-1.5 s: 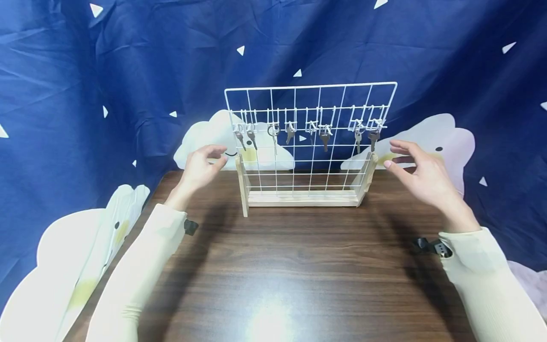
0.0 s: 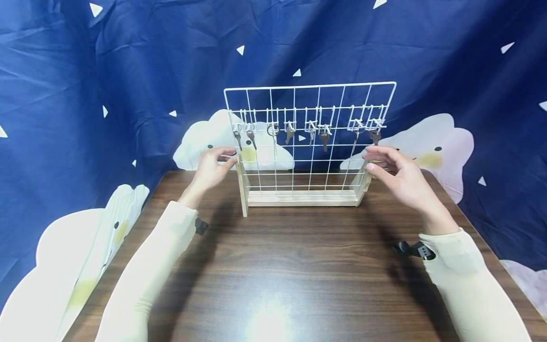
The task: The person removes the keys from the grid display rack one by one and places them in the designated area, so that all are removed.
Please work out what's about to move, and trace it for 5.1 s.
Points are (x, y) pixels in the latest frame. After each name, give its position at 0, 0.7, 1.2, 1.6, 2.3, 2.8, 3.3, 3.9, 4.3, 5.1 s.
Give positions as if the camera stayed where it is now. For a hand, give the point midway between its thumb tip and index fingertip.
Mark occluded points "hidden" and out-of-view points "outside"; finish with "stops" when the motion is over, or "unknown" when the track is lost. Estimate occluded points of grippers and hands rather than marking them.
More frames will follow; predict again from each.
right hand: (372, 158) (354, 161) (344, 161) (338, 161) (324, 162) (310, 163) (297, 163) (287, 163) (278, 160) (265, 157)

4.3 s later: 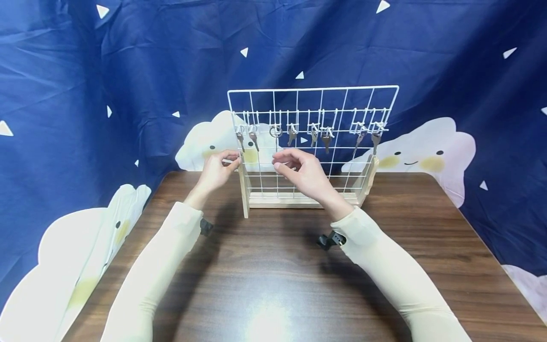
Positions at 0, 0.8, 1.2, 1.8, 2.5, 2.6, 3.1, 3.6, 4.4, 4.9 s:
right hand: (280, 161) (267, 158) (257, 155) (253, 149) (249, 143) (249, 143) (247, 142) (248, 140) (247, 144) (246, 145)

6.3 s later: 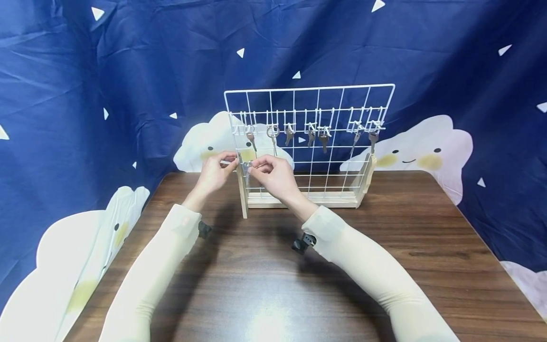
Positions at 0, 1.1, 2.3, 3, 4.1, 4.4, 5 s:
silver key on a ring: (246, 168) (253, 197) (253, 223) (256, 231) (255, 236) stops
right hand: (256, 169) (262, 196) (262, 223) (264, 230) (267, 236) (266, 237) (267, 232)

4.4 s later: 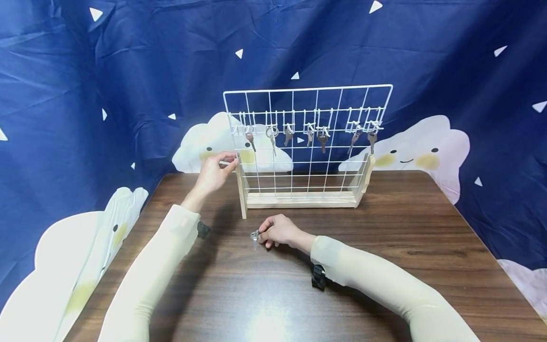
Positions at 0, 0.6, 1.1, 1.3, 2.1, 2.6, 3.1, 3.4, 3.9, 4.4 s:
right hand: (266, 237) (266, 232) (267, 226) (266, 221) (265, 204) (263, 193) (263, 183) (263, 177) (261, 170) (259, 162)

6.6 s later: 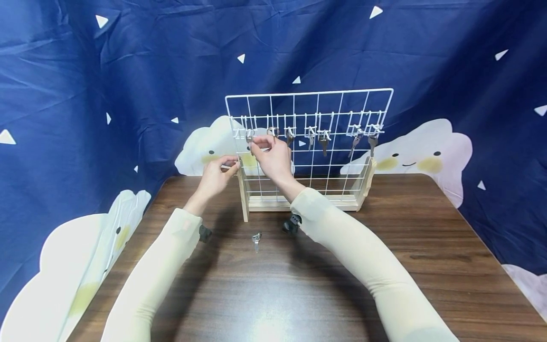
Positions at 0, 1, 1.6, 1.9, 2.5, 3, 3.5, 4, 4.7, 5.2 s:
silver key on a ring: (250, 142) (249, 143) (249, 146) (247, 149) (245, 154) (251, 165) (255, 178) (258, 190) (261, 206) (263, 216)
right hand: (257, 142) (256, 142) (257, 147) (256, 148) (254, 154) (259, 164) (264, 176) (265, 189) (269, 205) (272, 215)

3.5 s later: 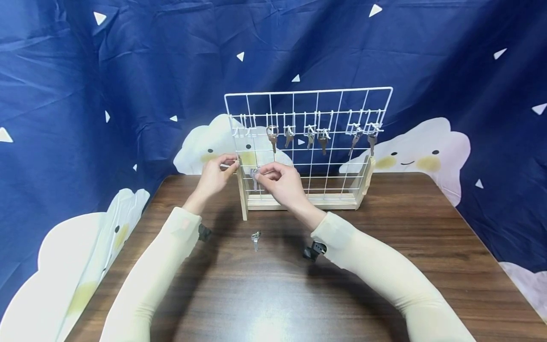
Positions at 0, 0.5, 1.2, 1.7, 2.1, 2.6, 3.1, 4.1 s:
silver key on a ring: (255, 177) (257, 189) (261, 204) (262, 214) (264, 222) (264, 232) (266, 238) (264, 240)
right hand: (263, 175) (265, 187) (269, 203) (271, 214) (273, 221) (273, 231) stops

